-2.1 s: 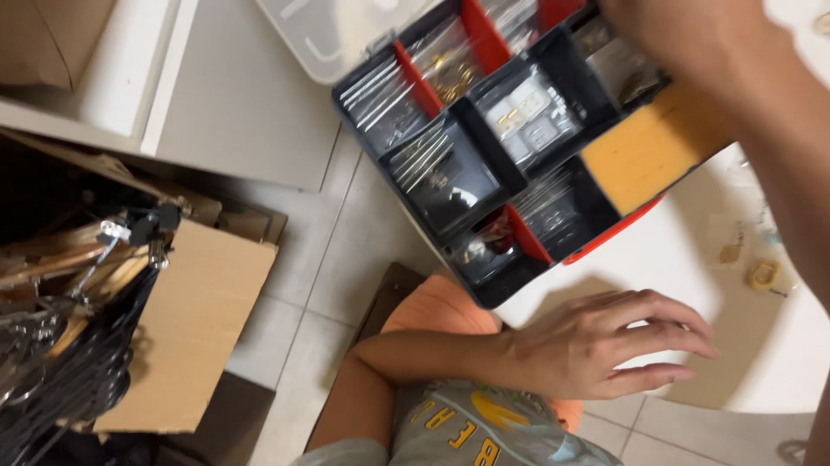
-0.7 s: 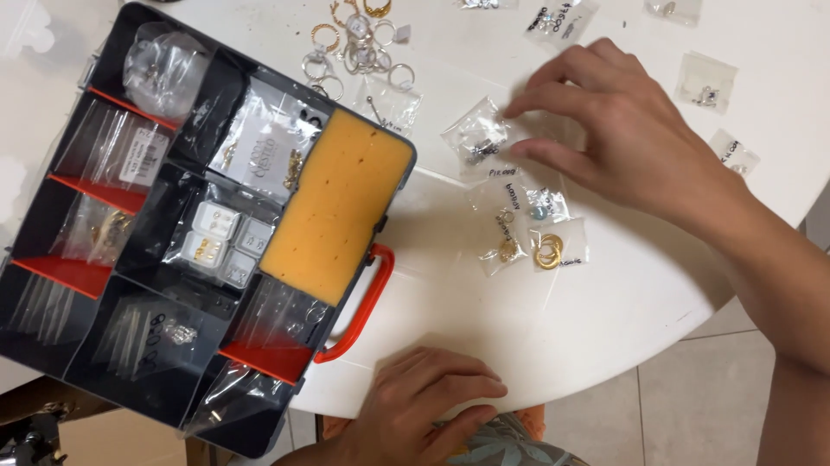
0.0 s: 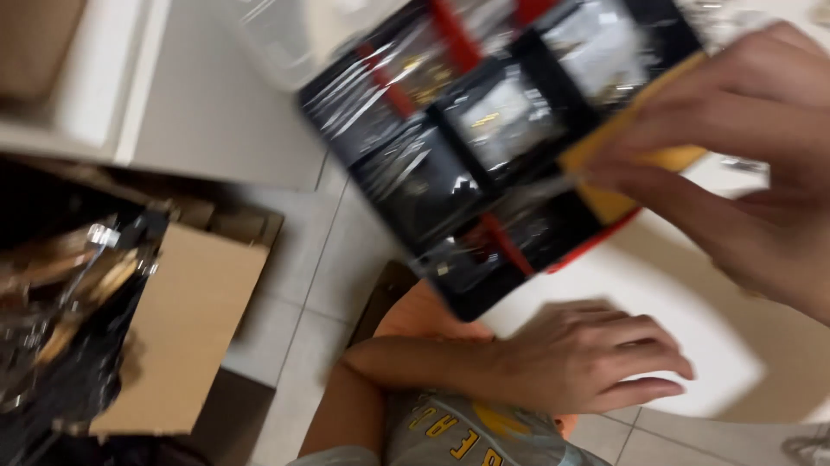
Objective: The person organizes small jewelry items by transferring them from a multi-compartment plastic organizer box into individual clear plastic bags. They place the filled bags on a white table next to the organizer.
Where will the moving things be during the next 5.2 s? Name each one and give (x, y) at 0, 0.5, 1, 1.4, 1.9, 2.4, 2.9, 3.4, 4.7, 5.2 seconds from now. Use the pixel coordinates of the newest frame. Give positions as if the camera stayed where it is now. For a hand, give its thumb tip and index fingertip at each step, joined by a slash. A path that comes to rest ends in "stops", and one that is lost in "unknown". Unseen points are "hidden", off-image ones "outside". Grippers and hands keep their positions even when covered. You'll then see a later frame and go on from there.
small clear jewelry bag: (551, 189) (450, 179) (388, 117) hidden hidden hidden hidden hidden hidden hidden
clear bag with ring: outside outside outside outside outside outside outside (447, 162) hidden hidden
left hand: (682, 389)/(690, 371) (707, 407)/(713, 391) (702, 403)/(711, 386) (679, 388)/(683, 373) (729, 410)/(716, 402) (631, 415)/(610, 420) (730, 423)/(699, 412) (696, 370)/(704, 353) (669, 352)/(694, 372) unknown
right hand: (588, 168)/(600, 151) (475, 153)/(480, 157) (401, 81)/(414, 94) (410, 114)/(425, 63) outside outside outside (484, 125)/(486, 137) outside outside

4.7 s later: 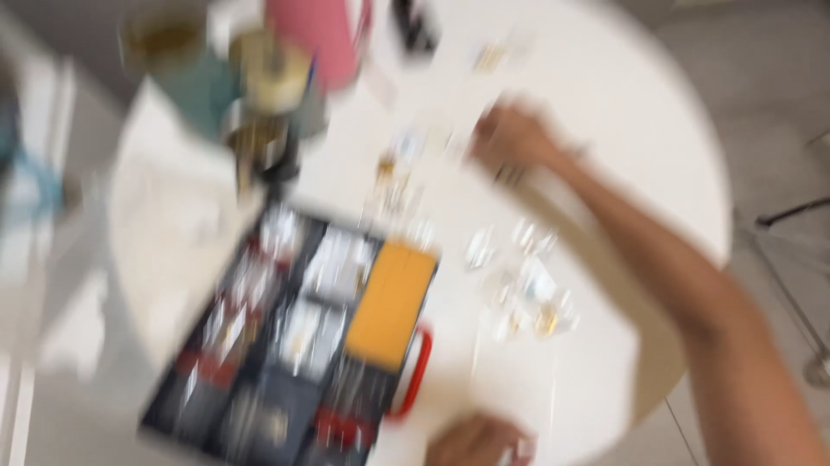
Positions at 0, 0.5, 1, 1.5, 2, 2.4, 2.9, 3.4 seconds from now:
clear bag with silver jewelry: hidden (499, 124) (593, 114) (570, 148) (301, 317) (292, 337) hidden hidden
right hand: (472, 150)/(480, 145) (507, 122)/(500, 111) (597, 142)/(595, 128) (583, 165)/(585, 138) (314, 309)/(318, 303) (290, 325)/(297, 309) (499, 79)/(508, 74) (552, 74)/(547, 75)

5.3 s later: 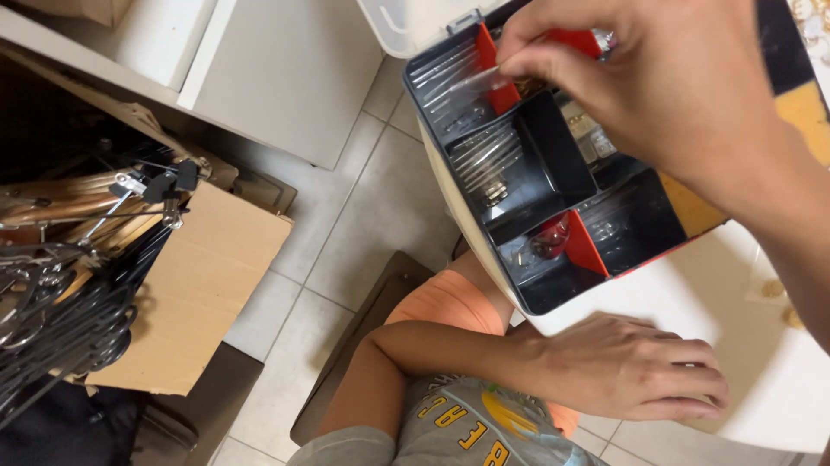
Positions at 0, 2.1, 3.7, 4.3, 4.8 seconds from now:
clear numbered bag with stud: outside outside outside outside (711, 283)
left hand: (708, 410)/(715, 394) (671, 437)/(664, 433) (503, 336)/(507, 333) (688, 343)/(696, 322) (707, 301)/(691, 297)
right hand: (504, 45)/(517, 64) outside outside outside (789, 315)/(773, 256)

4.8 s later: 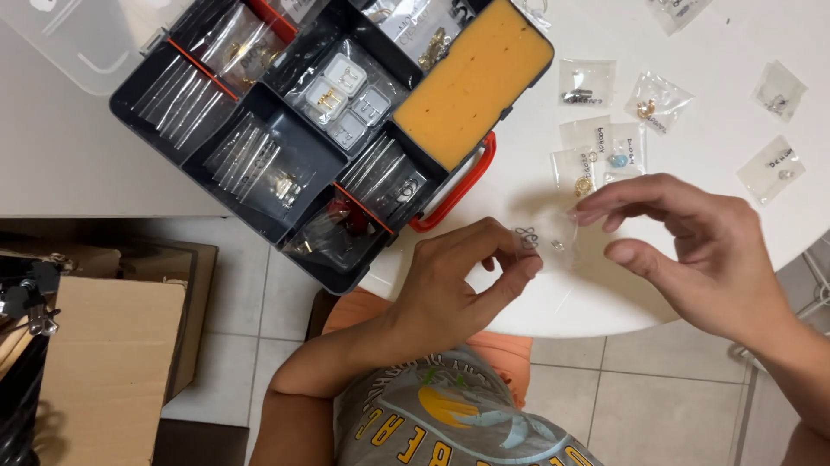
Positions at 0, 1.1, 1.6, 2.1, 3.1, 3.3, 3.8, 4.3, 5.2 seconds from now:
clear numbered bag with stud: (545, 241) (551, 220) (348, 132) (259, 164) hidden hidden hidden hidden hidden
clear labeled bag with silver piece: (772, 170) (772, 170) (772, 170) (772, 170) (772, 170) outside (799, 104) (300, 148) hidden
left hand: (534, 263)/(525, 262) (556, 240)/(518, 254) (557, 282)/(520, 276) (543, 293)/(519, 283) (556, 307)/(506, 317) (558, 297)/(514, 312) (585, 297)/(548, 306) (545, 376)/(562, 348) (302, 242)/(311, 233)
right hand: (603, 250)/(583, 200) (559, 249)/(559, 224) (436, 92)/(410, 94) (310, 146)/(332, 146) outside (790, 205)/outside (752, 146)/(749, 133) (398, 113)/(380, 112) (549, 125)/(557, 92)

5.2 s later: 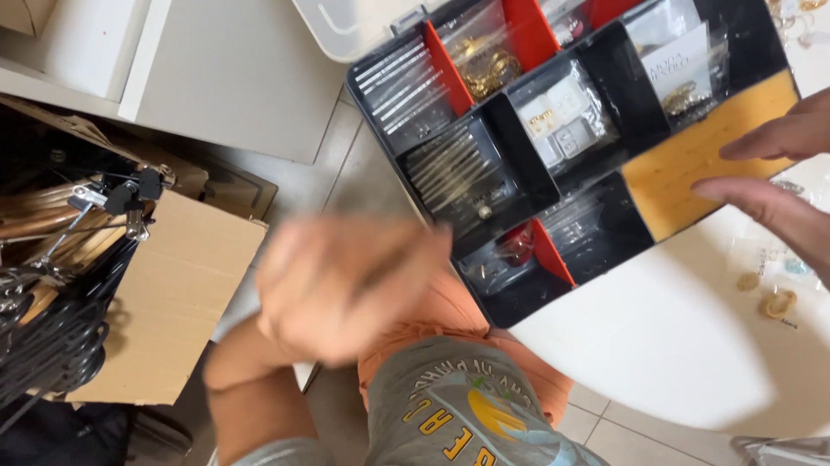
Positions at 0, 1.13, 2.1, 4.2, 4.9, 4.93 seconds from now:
clear bag with gold jewelry: hidden (632, 153) (443, 46) hidden hidden hidden
clear bag with dark charm: hidden hidden hidden (681, 248) (520, 251) (520, 251)
left hand: (419, 243)/(435, 239) (426, 122)/(407, 131) (417, 118)/(435, 149) (721, 448)/(704, 442) (717, 455)/(705, 455) (716, 453)/(704, 455)
right hand: (694, 189)/(712, 155) (703, 153)/(718, 154) (466, 80)/(487, 89) (713, 236)/(686, 217) (550, 243)/(556, 201) (559, 239)/(569, 197)

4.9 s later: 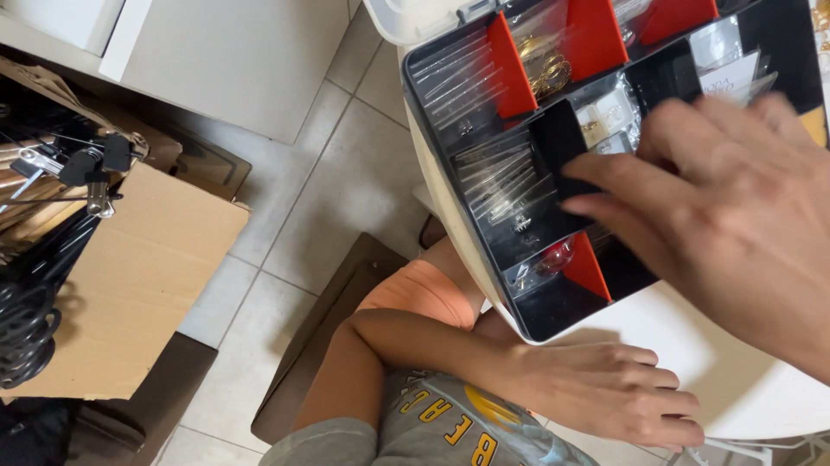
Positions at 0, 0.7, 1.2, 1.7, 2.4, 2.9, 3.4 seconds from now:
clear bag with bold black writing: hidden hidden outside outside outside outside (695, 255)
left hand: (683, 419)/(671, 422) (672, 442)/(646, 430) (679, 459)/(666, 446) (698, 454)/(685, 436) (689, 439)/(673, 425) outside/(661, 438) (693, 437)/(684, 415)
right hand: (564, 202)/(577, 160) (818, 227)/(808, 167) outside outside outside outside (706, 249)/(676, 254)

